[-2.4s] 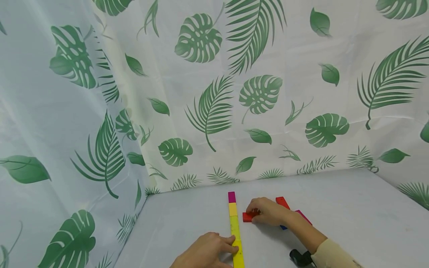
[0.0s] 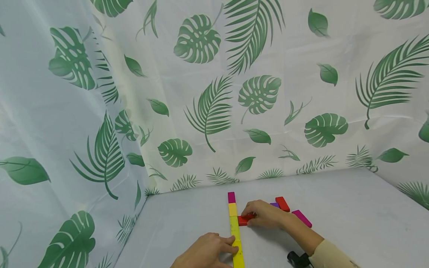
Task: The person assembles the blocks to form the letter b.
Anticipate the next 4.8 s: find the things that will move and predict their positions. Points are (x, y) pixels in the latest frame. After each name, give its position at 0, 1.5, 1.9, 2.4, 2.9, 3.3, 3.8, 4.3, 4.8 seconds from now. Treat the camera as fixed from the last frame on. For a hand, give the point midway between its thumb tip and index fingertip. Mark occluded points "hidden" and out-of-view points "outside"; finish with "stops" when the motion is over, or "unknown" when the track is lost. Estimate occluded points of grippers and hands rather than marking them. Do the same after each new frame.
purple block: (275, 205) (275, 205) (275, 205) (275, 205) (275, 208) (275, 209) (274, 209) (269, 213) (267, 215)
right hand: (251, 222) (273, 207) (274, 207) (276, 208) (277, 208) (278, 208) (278, 210) (274, 215) (272, 216)

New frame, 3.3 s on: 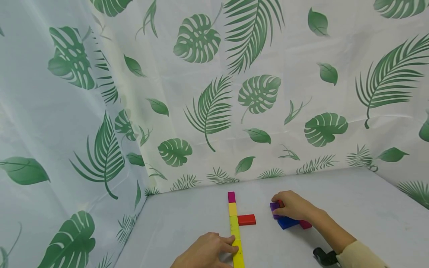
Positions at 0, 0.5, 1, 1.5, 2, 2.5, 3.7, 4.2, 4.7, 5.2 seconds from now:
purple block: (275, 208) (274, 209) (269, 213) (267, 214) (265, 218) (265, 219) stops
right hand: (278, 208) (278, 210) (274, 214) (272, 216) (270, 219) (270, 220) (271, 223) stops

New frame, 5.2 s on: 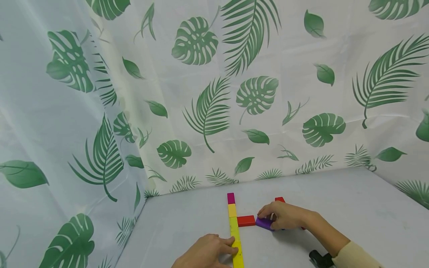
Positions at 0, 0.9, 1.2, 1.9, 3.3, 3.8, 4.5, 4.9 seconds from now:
right hand: (270, 224) (270, 224) (271, 224) (273, 218) (288, 223) (288, 226) (289, 227) (292, 229)

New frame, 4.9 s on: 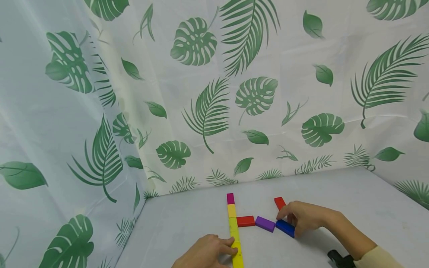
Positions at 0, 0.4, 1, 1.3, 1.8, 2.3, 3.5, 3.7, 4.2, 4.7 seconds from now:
blue block: (286, 229) (286, 230) (285, 232) (284, 233) (284, 234) (283, 236) (281, 239) stops
right hand: (292, 229) (294, 229) (293, 231) (292, 232) (291, 233) (290, 235) (289, 237) stops

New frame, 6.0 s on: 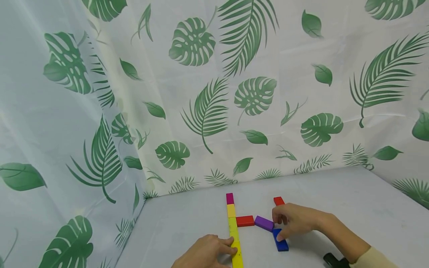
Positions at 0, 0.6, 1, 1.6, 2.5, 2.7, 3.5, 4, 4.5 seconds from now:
red block: (279, 201) (279, 201) (279, 201) (281, 205) (280, 213) (281, 214) (284, 215) (283, 216) (279, 209)
right hand: (282, 231) (280, 215) (283, 207) (284, 205) (284, 214) (284, 215) (284, 219) (285, 220) (280, 212)

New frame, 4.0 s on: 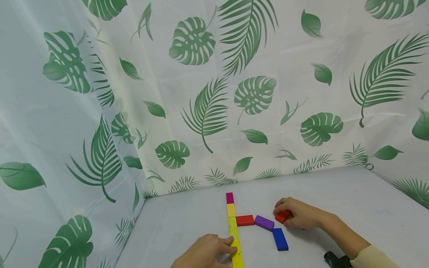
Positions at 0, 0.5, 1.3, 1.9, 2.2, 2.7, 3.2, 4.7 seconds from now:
red block: (283, 216) (279, 209) (270, 237) (267, 249) (266, 253) (271, 260) (271, 260) (275, 261)
right hand: (285, 220) (280, 212) (272, 239) (269, 248) (268, 252) (271, 260) (272, 261) (277, 260)

